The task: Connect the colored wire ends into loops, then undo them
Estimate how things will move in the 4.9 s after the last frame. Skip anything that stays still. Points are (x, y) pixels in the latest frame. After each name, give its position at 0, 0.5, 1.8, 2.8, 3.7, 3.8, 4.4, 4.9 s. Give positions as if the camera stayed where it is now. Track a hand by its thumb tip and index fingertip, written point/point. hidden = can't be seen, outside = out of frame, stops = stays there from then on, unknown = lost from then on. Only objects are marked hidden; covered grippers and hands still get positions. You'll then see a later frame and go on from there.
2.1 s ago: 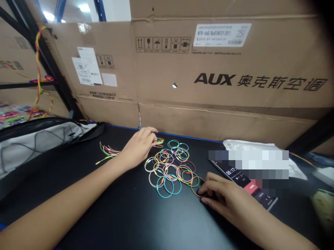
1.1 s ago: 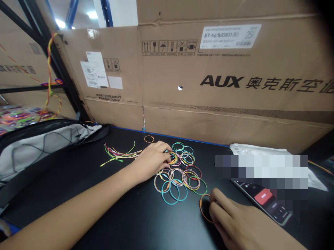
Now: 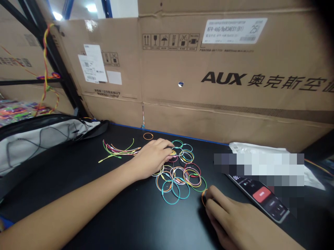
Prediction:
orange wire loop: (204, 198) (204, 199) (204, 200) (204, 200) (203, 199) (203, 199) (214, 208) (209, 204)
left hand: (171, 157)/(171, 159) (171, 149)/(168, 153) (166, 165)/(169, 164) (171, 166)/(171, 163) (173, 162)/(170, 160) (172, 162)/(171, 159) (175, 161)/(179, 158) (201, 207)/(197, 207)
right hand: (222, 217)/(209, 216) (221, 217)/(208, 218) (219, 212)/(209, 218) (218, 211)/(208, 215) (217, 212)/(207, 216) (215, 210)/(208, 215) (217, 195)/(209, 202) (213, 193)/(205, 196)

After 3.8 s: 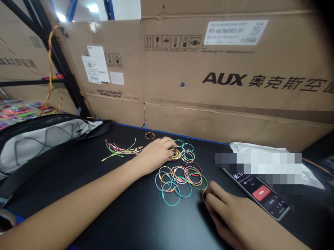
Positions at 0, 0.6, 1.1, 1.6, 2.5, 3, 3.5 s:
orange wire loop: (204, 197) (214, 205) (210, 202) (207, 197) (203, 206) (202, 211) (199, 221)
left hand: (174, 161)/(172, 158) (176, 160)/(180, 157) (201, 204)/(198, 205) (202, 201)/(200, 195) (207, 228)/(197, 222) (212, 227)/(198, 227) (208, 246)/(193, 231)
right hand: (215, 207)/(208, 212) (217, 193)/(210, 200) (213, 192)/(205, 194) (210, 188)/(209, 198) (209, 213)/(202, 214) (211, 220)/(201, 220) unknown

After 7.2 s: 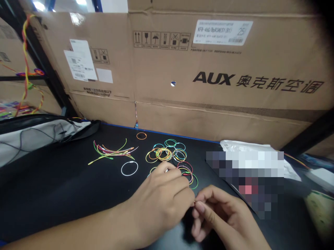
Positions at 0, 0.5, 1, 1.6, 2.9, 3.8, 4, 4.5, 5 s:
orange wire loop: (194, 204) (197, 212) (200, 200) (208, 179) (187, 158) (121, 145) (123, 144) (128, 148) (126, 149)
left hand: (195, 196)/(183, 211) (199, 221)/(190, 213) (196, 217)/(194, 215) (183, 184)/(182, 189) (161, 149)/(162, 154) (120, 147)/(117, 143) (124, 160)/(123, 147) (121, 156)/(121, 155) (132, 149)/(130, 147)

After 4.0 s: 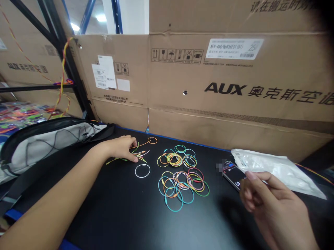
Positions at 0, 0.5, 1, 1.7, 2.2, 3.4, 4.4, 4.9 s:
white wire loop: (142, 171) (142, 171) (142, 171) (143, 168) (191, 190) (205, 211) (207, 202) (211, 207)
left hand: (138, 161)/(136, 149) (135, 157)/(135, 156) (145, 151)/(144, 149) (145, 164)/(145, 166) (188, 179)/(187, 180) (222, 244)/(211, 235) (210, 207)/(207, 204) (212, 201)/(208, 208)
right hand: (247, 172)/(248, 182) (247, 172)/(249, 183) (248, 171)/(249, 183) (248, 172)/(249, 179) (212, 201)/(204, 188) (221, 220)/(209, 222) (221, 208)/(212, 212) (214, 212)/(211, 220)

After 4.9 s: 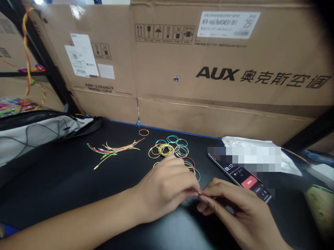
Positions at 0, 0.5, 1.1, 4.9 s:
white wire loop: (200, 194) (196, 201) (191, 210) hidden
left hand: (200, 189)/(197, 195) (204, 190)/(193, 198) (202, 189)/(204, 195) (202, 215)/(193, 222)
right hand: (202, 198)/(199, 206) (198, 197)/(200, 208) (202, 181)/(196, 191) unknown

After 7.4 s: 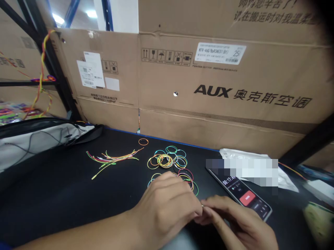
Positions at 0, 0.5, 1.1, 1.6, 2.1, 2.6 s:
white wire loop: (202, 206) (198, 202) (194, 198) (184, 170) (111, 180) (106, 180)
left hand: (200, 208)/(202, 214) (198, 205)/(201, 214) (190, 185)/(184, 181) (156, 161)/(159, 163) (119, 163)/(124, 152) (104, 161)/(125, 152)
right hand: (206, 213)/(200, 207) (203, 209)/(196, 214) (210, 187)/(209, 191) (210, 184)/(209, 188) stops

